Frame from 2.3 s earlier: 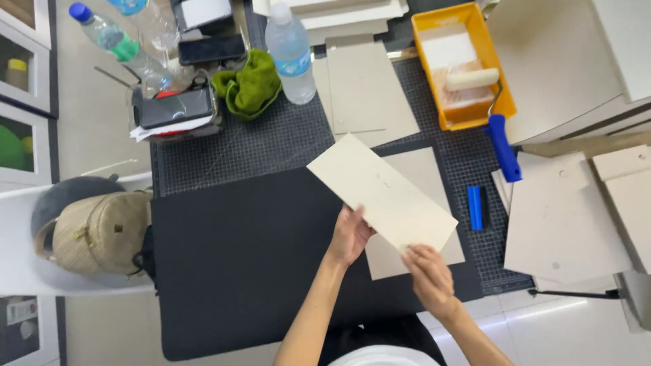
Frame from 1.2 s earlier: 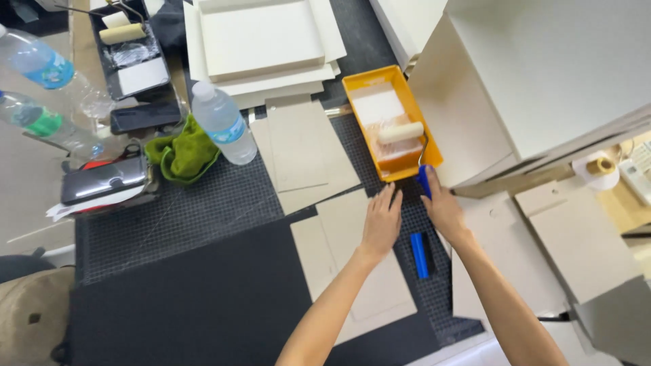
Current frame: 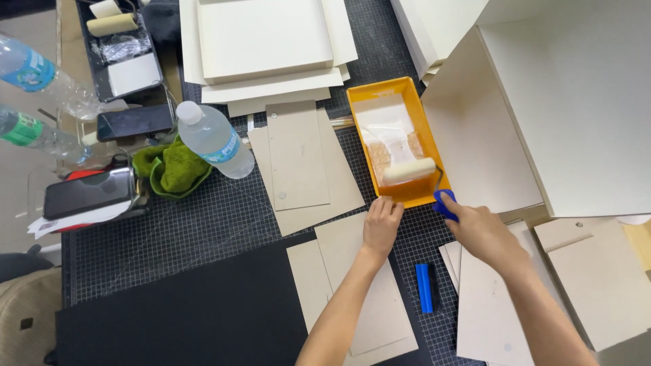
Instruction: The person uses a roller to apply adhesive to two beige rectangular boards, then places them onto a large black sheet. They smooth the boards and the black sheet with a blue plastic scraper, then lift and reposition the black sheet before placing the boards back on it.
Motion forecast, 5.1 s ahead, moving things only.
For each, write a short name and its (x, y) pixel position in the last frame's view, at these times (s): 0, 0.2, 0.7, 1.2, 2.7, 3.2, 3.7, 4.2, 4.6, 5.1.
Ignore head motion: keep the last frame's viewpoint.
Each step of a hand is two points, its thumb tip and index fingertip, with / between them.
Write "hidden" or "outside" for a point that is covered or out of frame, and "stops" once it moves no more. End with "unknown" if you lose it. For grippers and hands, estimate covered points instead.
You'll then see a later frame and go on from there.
narrow beige rectangular board: (361, 285) (361, 285) (361, 285) (361, 285) (361, 285) (361, 285) (357, 288) (352, 333) (352, 324) (355, 319)
paint roller with blue handle: (441, 193) (425, 151) (437, 174) (430, 138) (424, 182) (425, 156) outside outside (345, 342) outside
left hand: (396, 209)/(399, 208) (397, 208)/(398, 209) (397, 206)/(399, 207) (396, 207)/(400, 207) (392, 210)/(398, 208) (388, 237)/(401, 216) (363, 308)/(324, 288) outside outside outside
right hand: (450, 222)/(444, 197) (426, 175)/(424, 153) (442, 198)/(431, 174) (436, 171)/(433, 143) (446, 185)/(442, 189) (454, 169)/(439, 150) outside outside (354, 346)/(351, 314) outside

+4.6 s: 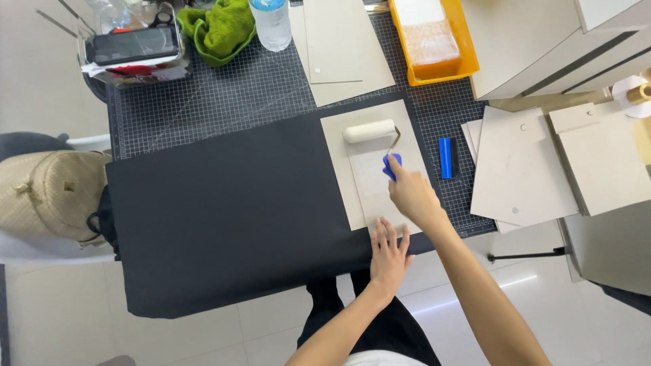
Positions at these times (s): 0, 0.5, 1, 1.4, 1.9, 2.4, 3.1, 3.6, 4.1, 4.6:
paint roller with blue handle: (392, 158) (402, 189) (386, 145) (390, 156) (418, 182) (402, 143) (413, 177) (426, 231) (435, 275) (427, 265)
left hand: (413, 257)/(405, 228) (417, 253)/(408, 225) (418, 253)/(409, 223) (419, 252)/(407, 220) (422, 252)/(411, 218) (420, 252)/(411, 218) (406, 245)/(398, 226) (371, 163)/(376, 153) (369, 159)/(372, 162) (366, 155)/(370, 162)
right hand: (391, 182)/(388, 161) (406, 218)/(401, 195) (383, 170)/(382, 148) (393, 179)/(390, 153) (427, 203)/(419, 181) (406, 163)/(403, 142) (413, 204)/(412, 179) (428, 263)/(427, 232) (435, 312)/(437, 277) (426, 301)/(429, 268)

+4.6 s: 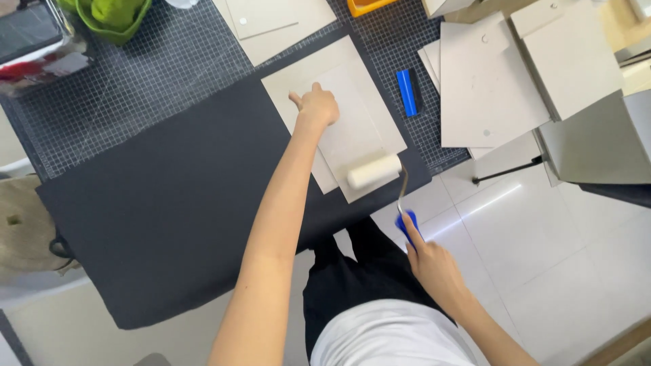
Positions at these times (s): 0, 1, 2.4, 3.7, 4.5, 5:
narrow beige rectangular board: (342, 138) (343, 139) (342, 138) (319, 110) (324, 110) (322, 102)
paint roller with blue handle: (404, 213) (404, 230) (399, 231) (328, 103) (312, 73) (356, 154)
left hand: (320, 112)/(327, 117) (324, 110)/(326, 104) (325, 114)/(326, 110) (335, 173)/(332, 156) (339, 170)/(335, 152) (306, 160)/(305, 137)
right hand: (409, 248)/(406, 215) (413, 263)/(402, 234) (404, 263)/(397, 234) (336, 130)/(330, 109) (323, 100)/(313, 78) (367, 185)/(358, 156)

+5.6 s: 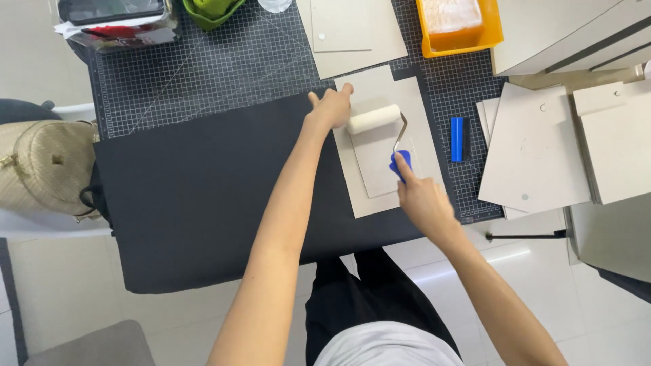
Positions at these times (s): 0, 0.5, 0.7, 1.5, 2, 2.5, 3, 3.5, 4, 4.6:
paint roller with blue handle: (399, 154) (402, 181) (395, 163) (426, 224) (433, 225) (425, 222) (414, 159) (395, 95) (397, 94) (379, 102)
left hand: (344, 107)/(350, 94) (341, 109)/(347, 93) (343, 110)/(349, 93) (347, 117)/(357, 103) (346, 133)/(357, 114) (349, 123)/(359, 115) (348, 130)/(346, 96) (381, 187)/(387, 167) (380, 183)/(386, 163) (383, 182)/(387, 164)
right hand: (400, 184)/(396, 157) (406, 215)/(400, 184) (398, 197)/(392, 166) (430, 257)/(426, 225) (436, 259)/(435, 227) (426, 253)/(424, 226) (417, 189)/(413, 162) (396, 121)/(393, 98) (398, 122)/(394, 100) (378, 130)/(378, 105)

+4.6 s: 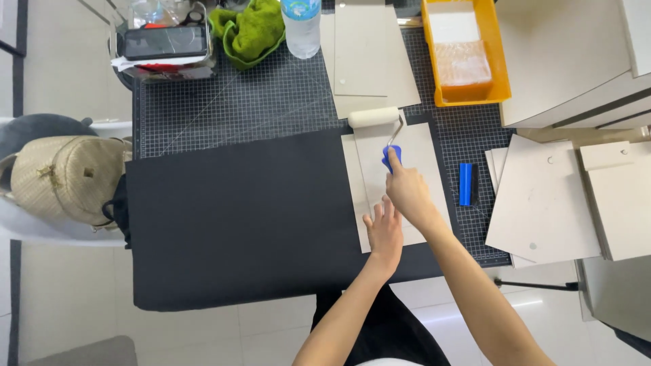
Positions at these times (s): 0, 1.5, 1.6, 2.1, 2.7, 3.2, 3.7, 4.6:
narrow beige rectangular board: (388, 173) (390, 179) (391, 175) (396, 178) (418, 175) (376, 192) (323, 206) (324, 203)
paint roller with blue handle: (391, 148) (497, 95) (494, 90) (489, 96) stops
left hand: (390, 223)/(395, 205) (363, 226)/(363, 193) (367, 236)/(362, 201) (369, 220)/(364, 205) (369, 198)/(374, 202) (292, 211)/(290, 198) (278, 174)/(280, 157) (285, 163)/(286, 148)
right hand: (388, 174)/(389, 151) (477, 121)/(501, 94) (488, 122)/(505, 96) (449, 169)/(417, 183) (474, 207)/(411, 197) (376, 270)/(386, 219) (299, 271)/(324, 238) (299, 259)/(323, 234)

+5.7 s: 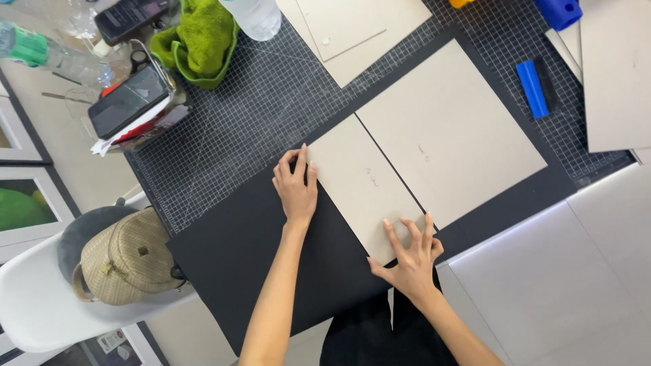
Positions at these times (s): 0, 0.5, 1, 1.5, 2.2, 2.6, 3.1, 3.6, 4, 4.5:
left hand: (312, 165)/(305, 148) (310, 165)/(306, 150) (310, 166)/(307, 150) (311, 167)/(307, 151) (311, 176)/(305, 146) (305, 159)/(307, 149) (305, 154)/(303, 155) stops

